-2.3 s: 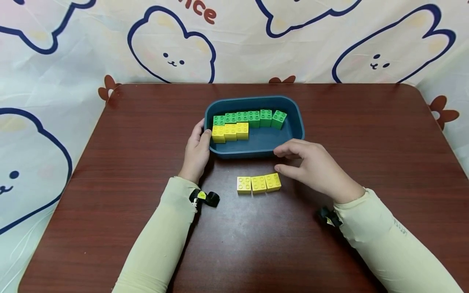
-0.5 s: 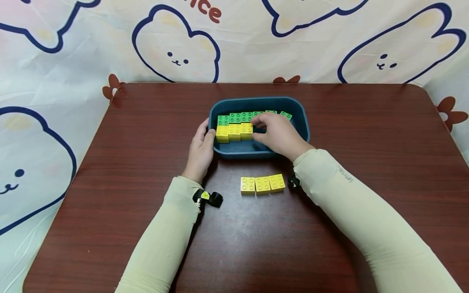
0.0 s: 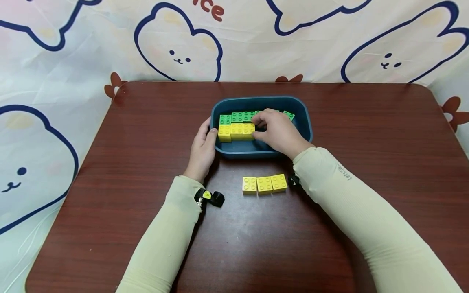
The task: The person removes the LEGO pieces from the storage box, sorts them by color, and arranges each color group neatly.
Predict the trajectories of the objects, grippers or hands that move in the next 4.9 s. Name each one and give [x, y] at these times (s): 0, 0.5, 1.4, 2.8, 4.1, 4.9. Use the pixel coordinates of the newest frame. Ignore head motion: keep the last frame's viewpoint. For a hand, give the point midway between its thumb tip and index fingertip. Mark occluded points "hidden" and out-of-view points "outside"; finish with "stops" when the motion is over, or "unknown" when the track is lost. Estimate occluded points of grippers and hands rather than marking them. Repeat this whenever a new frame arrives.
yellow LEGO brick: [249, 131] [249, 132] [257, 133] [284, 166] [290, 171] [295, 170]
right hand: [246, 129] [245, 132] [254, 131] [285, 167] [290, 170] [294, 170]

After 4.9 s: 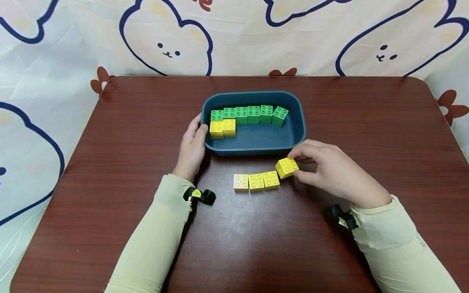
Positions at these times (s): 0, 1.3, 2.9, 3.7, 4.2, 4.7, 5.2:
right hand: [286, 167] [284, 175] [283, 175] [282, 174] [269, 155] [244, 136] [234, 134]

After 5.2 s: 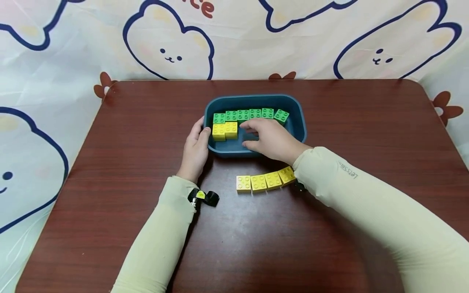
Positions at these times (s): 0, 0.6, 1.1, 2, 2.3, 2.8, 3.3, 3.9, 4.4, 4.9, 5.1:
yellow LEGO brick: [232, 130] [232, 130] [231, 135] [240, 135] [246, 137] [256, 133] [264, 132] [268, 129] [270, 129] [279, 136] [286, 143]
dark blue storage box: [256, 126] [256, 126] [256, 126] [256, 126] [256, 126] [256, 127] [256, 129] [258, 133] stops
left hand: [203, 120] [203, 120] [203, 120] [203, 120] [203, 120] [203, 120] [204, 122] [204, 127] [206, 130] [205, 127] [204, 126]
right hand: [236, 136] [231, 132] [229, 133] [237, 133] [244, 136] [257, 133] [265, 131] [270, 129] [272, 129] [280, 136] [288, 143]

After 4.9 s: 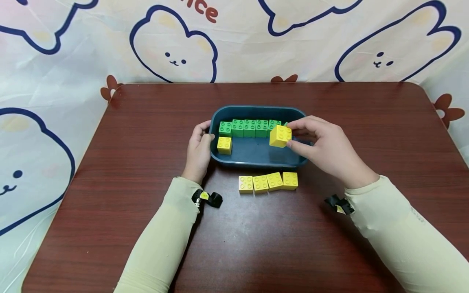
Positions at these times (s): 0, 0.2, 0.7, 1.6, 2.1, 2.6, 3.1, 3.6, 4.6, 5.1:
yellow LEGO brick: [281, 136] [287, 143] [306, 162] [308, 177] [306, 181] [305, 182] stops
right hand: [282, 136] [289, 143] [307, 164] [308, 178] [304, 181] [304, 180] [298, 163] [268, 150] [227, 144] [222, 142]

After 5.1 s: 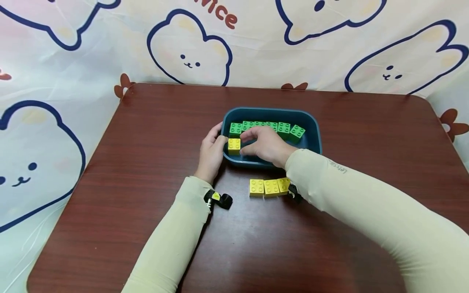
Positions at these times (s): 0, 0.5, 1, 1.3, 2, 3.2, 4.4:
yellow LEGO brick: [234, 146] [233, 146] [236, 147] [243, 145] [261, 153] [311, 168] [332, 182]
right hand: [235, 144] [230, 145] [234, 145] [241, 143] [261, 154] [314, 169] [333, 184]

